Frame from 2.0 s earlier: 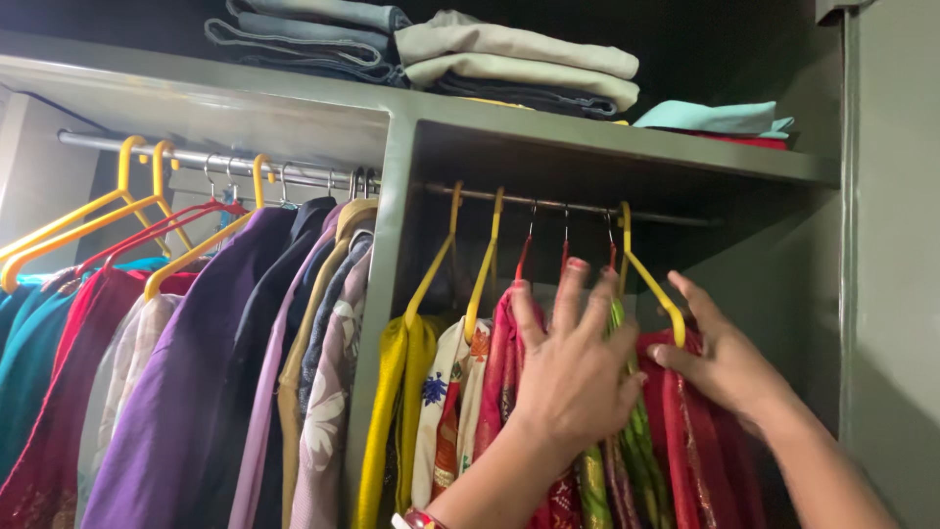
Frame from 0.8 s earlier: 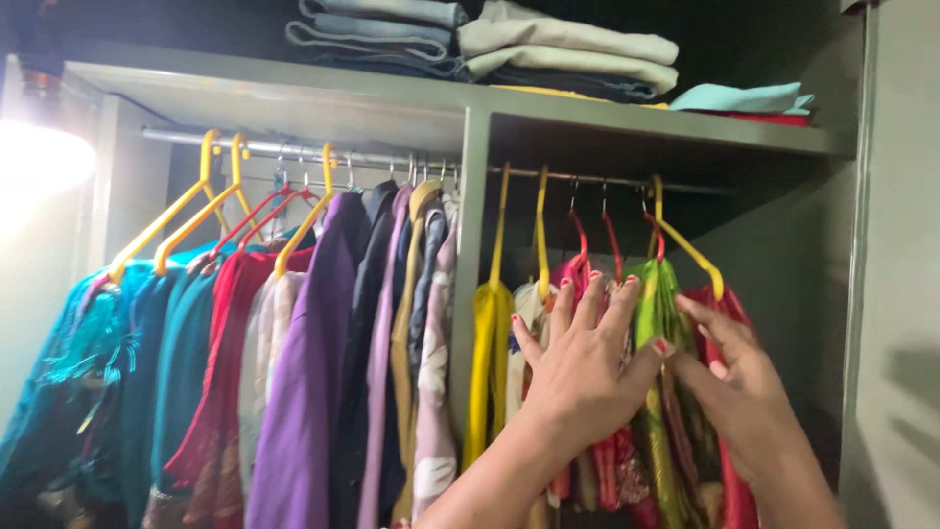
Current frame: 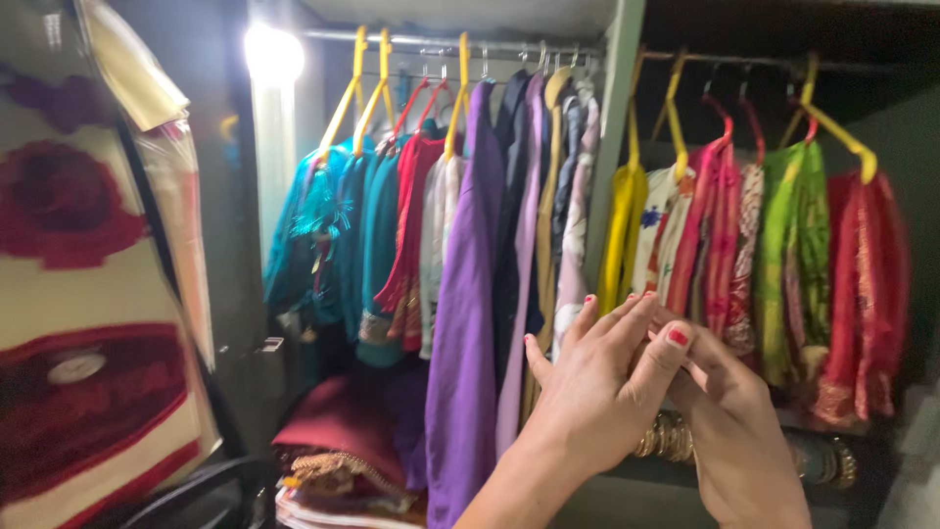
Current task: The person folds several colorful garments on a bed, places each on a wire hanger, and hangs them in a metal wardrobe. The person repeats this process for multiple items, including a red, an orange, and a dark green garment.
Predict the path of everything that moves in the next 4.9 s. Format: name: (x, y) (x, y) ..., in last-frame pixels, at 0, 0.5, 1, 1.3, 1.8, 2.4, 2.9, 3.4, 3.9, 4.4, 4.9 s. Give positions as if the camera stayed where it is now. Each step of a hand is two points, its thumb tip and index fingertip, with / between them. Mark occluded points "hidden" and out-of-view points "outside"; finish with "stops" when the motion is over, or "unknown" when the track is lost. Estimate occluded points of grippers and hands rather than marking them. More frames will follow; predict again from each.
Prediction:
left hand: (675, 340)/(648, 301) (681, 457)/(626, 400) outside unknown
right hand: (661, 359)/(646, 313) (651, 460)/(621, 398) outside outside unknown

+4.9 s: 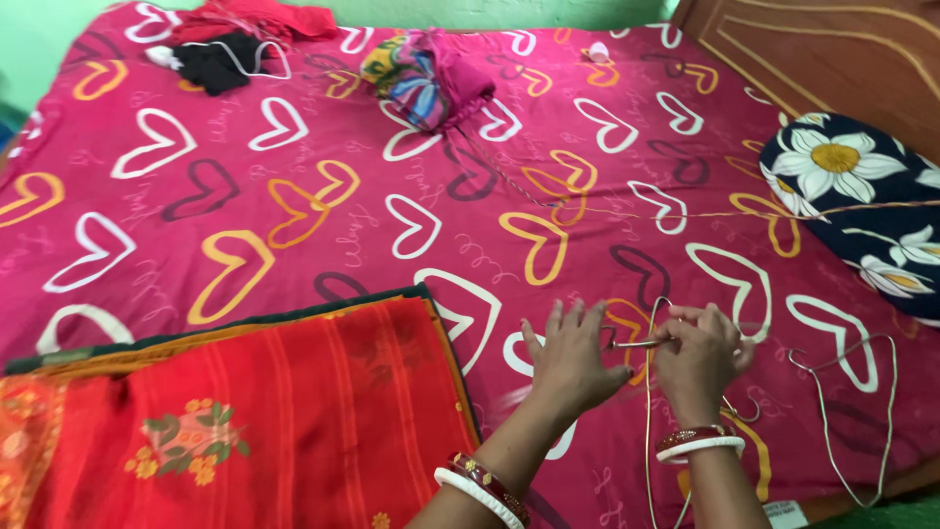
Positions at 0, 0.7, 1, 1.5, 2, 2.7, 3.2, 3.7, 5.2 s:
silver wire hanger: (655, 342) (360, 345) (228, 456) (68, 508) outside outside outside outside outside
red floral saree with orange border: (242, 433) (242, 433) (233, 489) (232, 488) (140, 528) outside (137, 525) (147, 522) (122, 511)
left hand: (628, 377)/(595, 300) (390, 345)/(399, 334) (258, 366)/(285, 366) (130, 423)/(156, 410) (101, 472)/(108, 476) (124, 490)/(139, 466) (124, 494)/(104, 462) (82, 512)/(73, 474) outside
right hand: (664, 337)/(656, 338) (472, 338)/(472, 312) (435, 391)/(459, 354) (374, 392)/(409, 377) (154, 426)/(172, 405) (143, 448)/(140, 426) (223, 433)/(214, 411) (359, 342)/(369, 343) (125, 430)/(170, 436)

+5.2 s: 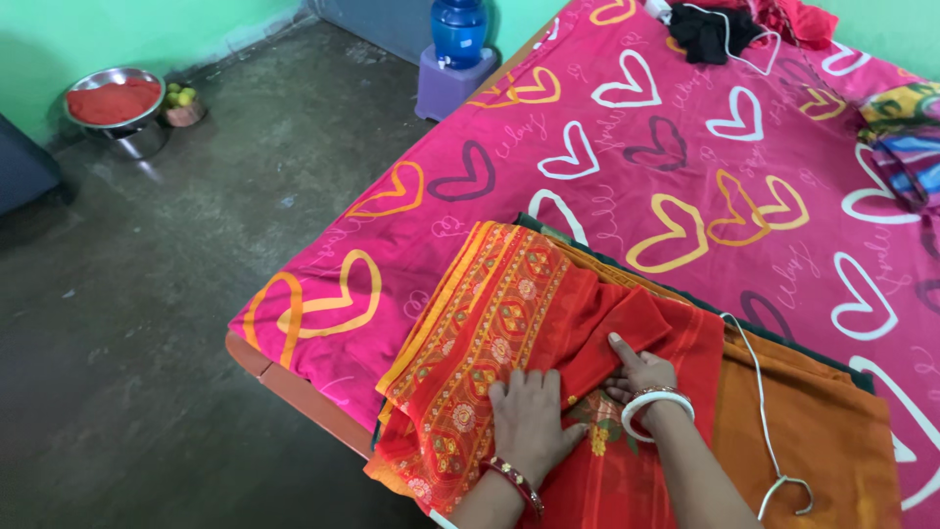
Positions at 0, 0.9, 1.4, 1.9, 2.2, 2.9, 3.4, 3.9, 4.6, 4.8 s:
silver wire hanger: (765, 448) (765, 448) (765, 448) (765, 448) (691, 419) (700, 438) (695, 444) (699, 444) (740, 411) (756, 392)
red floral saree with orange border: (551, 382) (514, 372) (516, 358) (516, 361) (512, 374) (519, 386) (514, 396) (516, 394) (530, 408) (543, 417)
left hand: (586, 431)/(553, 388) (427, 313)/(417, 304) (544, 332)/(529, 292) (562, 370)/(549, 317) (565, 374)/(552, 320) (584, 399)/(563, 342) (610, 417)/(584, 359) (710, 525)/(693, 459) (803, 502)/(753, 465) (825, 486)/(763, 446)
right hand: (613, 335)/(619, 357) (482, 233)/(484, 245) (552, 299)/(569, 279) (585, 338)/(616, 314) (638, 373)/(657, 349) (706, 432)/(712, 400) (777, 441)/(771, 425) (731, 481)/(701, 440) (866, 433)/(820, 398) (811, 426)/(809, 350)

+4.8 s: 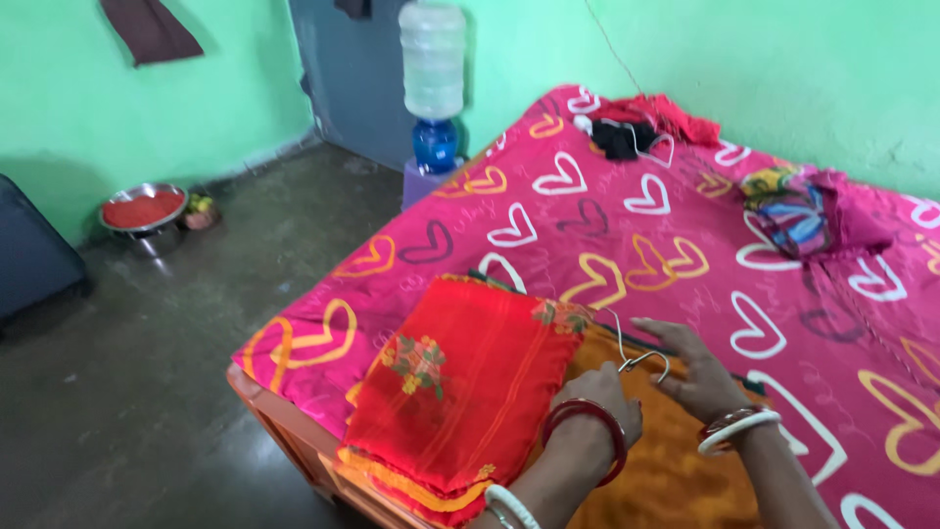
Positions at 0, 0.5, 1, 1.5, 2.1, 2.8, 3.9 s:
silver wire hanger: (617, 364) (546, 211) (753, 3) outside hidden hidden hidden
red floral saree with orange border: (463, 389) (498, 346) (671, 303) outside hidden hidden hidden
left hand: (637, 401)/(606, 387) (554, 204)/(539, 212) outside unknown
right hand: (648, 378)/(638, 325) (598, 207)/(583, 199) outside unknown

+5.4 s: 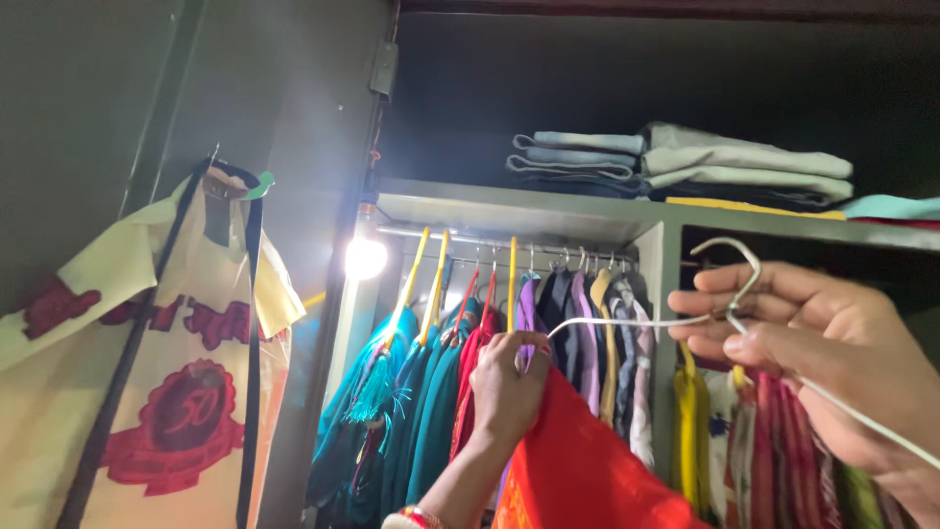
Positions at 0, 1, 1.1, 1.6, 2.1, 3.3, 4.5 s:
silver wire hanger: (720, 331) (582, 252) (559, 252) (508, 263) (507, 264) (569, 254) (588, 264)
red floral saree with orange border: (580, 470) (497, 363) (485, 357) (452, 335) (442, 329) (491, 335) (516, 342)
teal tasseled saree on yellow hanger: (360, 404) (360, 404) (360, 404) (372, 330) (346, 333) stops
teal saree on yellow hanger: (404, 419) (396, 332) (396, 326) (397, 318) (365, 323) (371, 329) (371, 329)
dark teal garment on red hanger: (438, 419) (438, 419) (438, 419) (438, 419) (438, 419) (454, 305) (365, 367)
crimson garment on red hanger: (470, 389) (470, 389) (470, 389) (470, 389) (470, 389) (463, 309) (388, 341)
white patterned garment on yellow hanger: (466, 469) (466, 469) (466, 469) (466, 469) (466, 469) (466, 469) (458, 306)
left hand: (544, 352)/(542, 341) (463, 288)/(459, 284) (459, 292)/(459, 284) (449, 302)/(453, 279) (430, 300)/(425, 285) (502, 290)/(504, 276) (531, 287)/(529, 269)
right hand: (740, 340)/(712, 288) (586, 250)/(576, 220) (557, 252)/(550, 226) (504, 263)/(500, 241) (504, 267)/(500, 245) (573, 254)/(569, 229) (589, 264)/(586, 242)

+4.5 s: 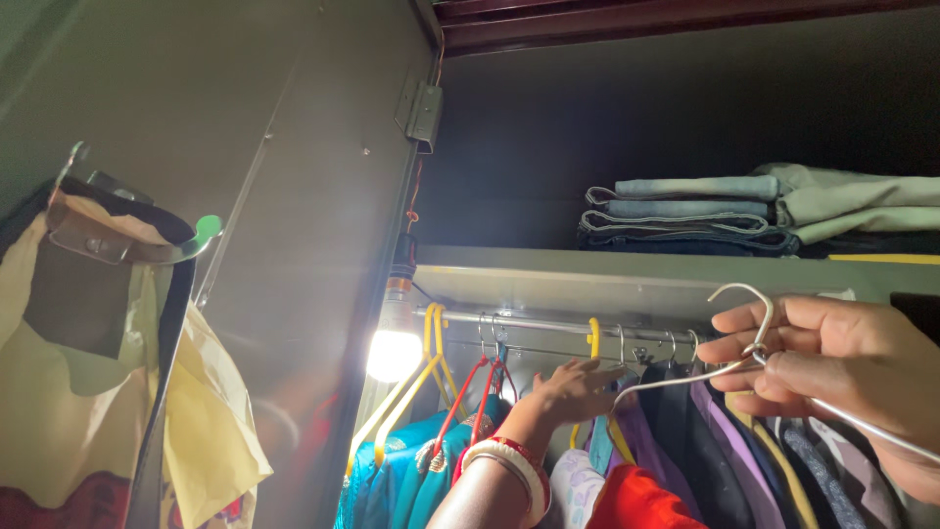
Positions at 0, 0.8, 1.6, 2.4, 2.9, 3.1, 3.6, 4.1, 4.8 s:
silver wire hanger: (752, 367) (806, 347) (809, 366) (792, 389) (816, 398) (834, 406) outside (794, 353) (688, 392)
red floral saree with orange border: (639, 503) (674, 515) outside outside outside outside outside outside outside
white patterned garment on yellow hanger: (576, 485) (568, 513) outside outside outside outside outside outside outside
purple garment on hanger: (639, 441) (609, 462) (566, 506) (511, 492) outside (555, 503) (665, 483) (663, 457) (663, 457)
left hand: (636, 396)/(625, 368) (594, 411)/(613, 405) (568, 417)/(568, 398) outside (564, 414)/(558, 389) (557, 417)/(544, 409) (741, 445)/(691, 413) (591, 435)/(600, 444) (541, 459)/(549, 460)
right hand: (760, 368)/(739, 329) (822, 352)/(782, 301) (824, 365)/(791, 322) (792, 384)/(768, 344) (822, 401)/(791, 354) (849, 406)/(807, 354) outside/(911, 310) (811, 356)/(762, 302) (664, 355)/(651, 323)

